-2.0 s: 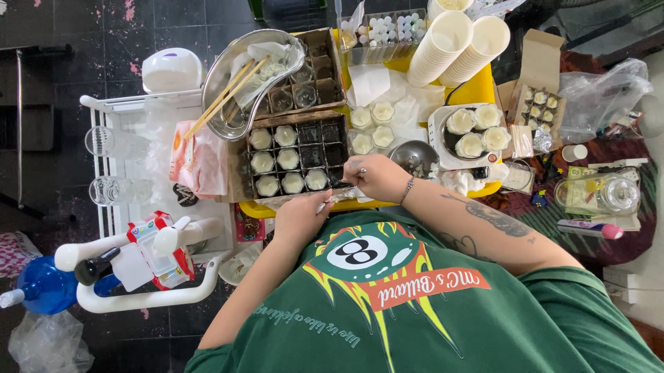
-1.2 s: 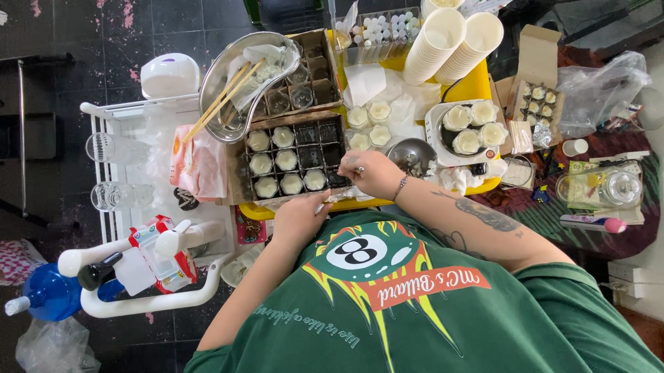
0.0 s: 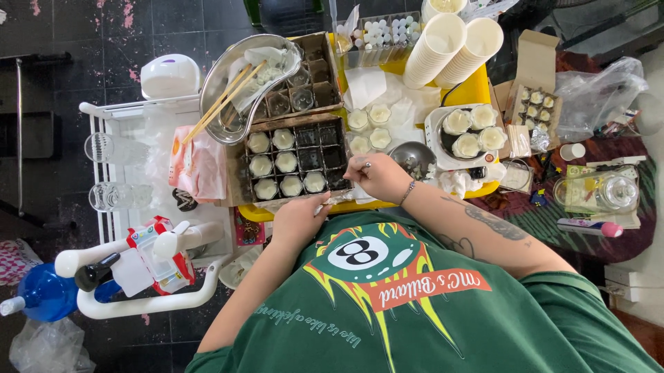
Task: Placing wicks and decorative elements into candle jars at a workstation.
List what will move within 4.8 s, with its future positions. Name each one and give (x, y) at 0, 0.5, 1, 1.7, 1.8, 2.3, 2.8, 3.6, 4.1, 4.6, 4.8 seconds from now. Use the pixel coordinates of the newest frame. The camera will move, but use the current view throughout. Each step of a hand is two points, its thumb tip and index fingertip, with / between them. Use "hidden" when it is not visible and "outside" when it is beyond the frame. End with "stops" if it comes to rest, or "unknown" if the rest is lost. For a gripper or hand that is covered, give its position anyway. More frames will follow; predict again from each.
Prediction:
long thin metal spoon: (358, 171) (393, 150) (481, 182) (481, 184) (483, 183) (476, 183) (469, 192) (461, 191) (484, 189) (481, 182) (487, 179)
small white stick: (319, 209) (322, 205) (381, 179) (385, 171) stops
left hand: (328, 207)/(328, 195) (332, 204)/(330, 193) (390, 181)/(388, 155) (393, 172)/(399, 146) stops
right hand: (349, 175)/(356, 174) (395, 147)/(407, 153) (489, 183)/(501, 190) (484, 186)/(500, 195) (487, 186)/(502, 195) (485, 183)/(496, 188) (480, 191)/(490, 196) (468, 187)/(476, 194) (499, 188)/(508, 195) (491, 179)/(503, 185) (495, 177)/(507, 183)

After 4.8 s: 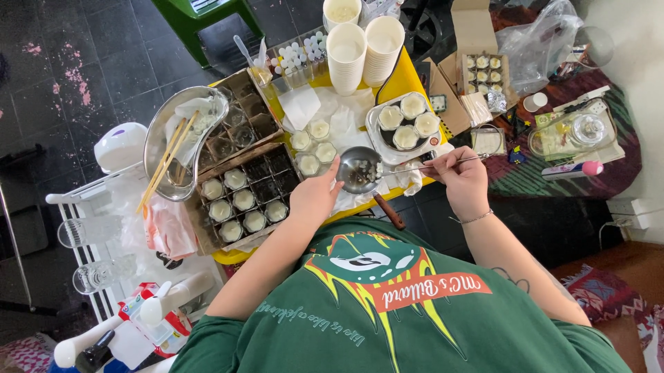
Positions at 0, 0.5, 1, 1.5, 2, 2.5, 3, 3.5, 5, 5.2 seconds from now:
long thin metal spoon: (432, 166) (428, 165) (417, 159) (415, 149) (436, 165) (428, 155) (427, 182) (417, 170) (416, 175) (423, 175)
right hand: (438, 161)/(451, 165) (438, 158)/(448, 163) (419, 154)/(427, 157) (416, 145)/(423, 146) (442, 162)/(451, 165) (427, 152)/(439, 159) (435, 179)/(445, 185) (428, 167)/(438, 174) (429, 172)/(438, 176) (439, 172)/(448, 176)

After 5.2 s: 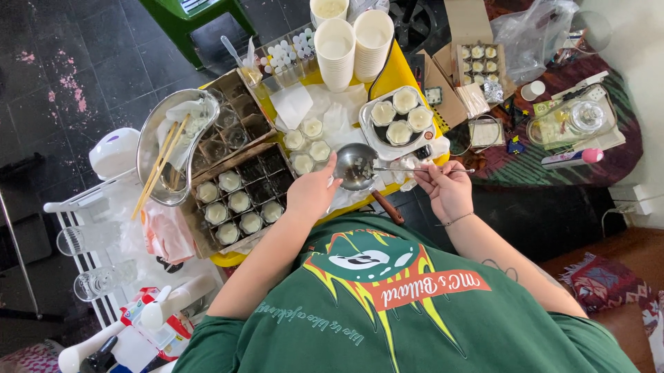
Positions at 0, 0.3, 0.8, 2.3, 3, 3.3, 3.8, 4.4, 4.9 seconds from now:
long thin metal spoon: (419, 170) (423, 169) (416, 169) (397, 155) (297, 197) (300, 208) (299, 195) (300, 196) (293, 196)
small white stick: (330, 181) (329, 181) (329, 181) (303, 218) hidden hidden hidden hidden hidden
left hand: (340, 182)/(334, 152) (340, 181)/(334, 152) (339, 180)/(334, 151) (313, 216)/(308, 199) (294, 239)/(291, 214) stops
right hand: (435, 166)/(444, 170) (437, 165)/(447, 170) (428, 162)/(437, 165) (409, 143)/(419, 144) (298, 198)/(293, 200) (297, 206)/(293, 208) (300, 197)/(297, 199) (301, 201)/(298, 200) (291, 201)/(293, 199)

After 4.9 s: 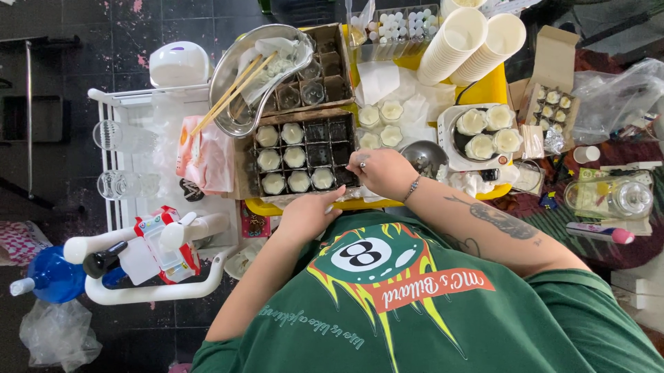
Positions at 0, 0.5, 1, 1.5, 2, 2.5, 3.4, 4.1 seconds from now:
long thin metal spoon: (357, 168) (354, 159) (365, 149) (362, 155) (365, 160) (369, 155) stops
right hand: (353, 172)/(355, 170) (346, 171)/(358, 168) (357, 156)/(366, 159) (359, 169)/(363, 173) (348, 160)/(359, 163) (356, 164)/(368, 171) (355, 153)/(367, 162) (367, 157)/(371, 163)

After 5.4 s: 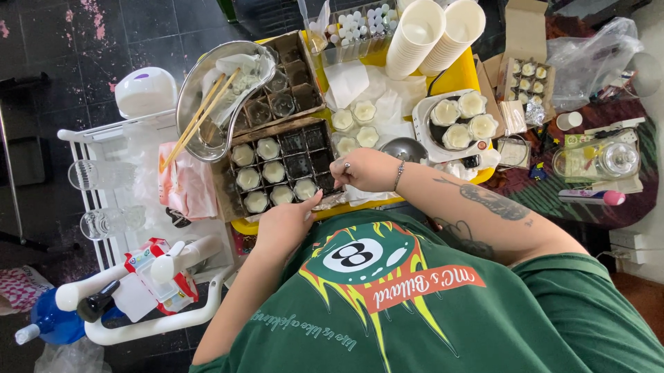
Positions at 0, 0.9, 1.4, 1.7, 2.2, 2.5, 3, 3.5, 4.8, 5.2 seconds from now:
long thin metal spoon: (342, 171) (340, 169) (338, 170) (338, 171) (336, 173) (338, 171) (344, 181) (362, 165) (471, 177) (463, 177)
left hand: (311, 217)/(321, 192) (312, 221)/(324, 194) (313, 221)/(324, 195) (311, 221)/(323, 195) (310, 221)/(323, 195) (311, 220)/(324, 195) (311, 221)/(322, 195) (313, 220)/(323, 193) (378, 160)/(380, 136) (378, 161)/(380, 136)
right hand: (343, 180)/(350, 180) (338, 180)/(346, 177) (337, 180)/(344, 179) (332, 183)/(341, 180) (329, 189)/(341, 182) (332, 185)/(346, 178) (340, 187)/(345, 184) (360, 172)/(374, 173) (484, 175)/(496, 183) (475, 174)/(485, 181)

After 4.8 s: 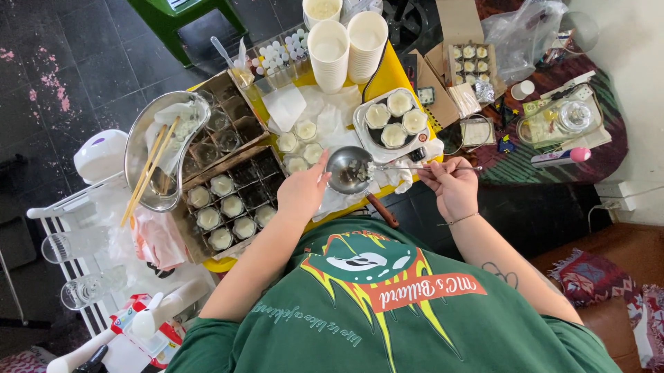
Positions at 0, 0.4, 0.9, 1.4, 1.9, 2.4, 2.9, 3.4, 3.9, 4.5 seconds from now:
long thin metal spoon: (423, 169) (415, 170) (413, 157) (392, 186) (393, 168) (416, 168) (410, 160) (386, 173) (400, 162) (430, 164)
right hand: (436, 164)/(447, 169) (426, 165)/(436, 170) (419, 155)/(429, 158) (394, 187)/(400, 191) (393, 167)/(402, 172) (422, 163)/(434, 167) (414, 158)/(424, 161) (381, 176)/(384, 179) (405, 158)/(416, 161) (437, 157)/(450, 161)

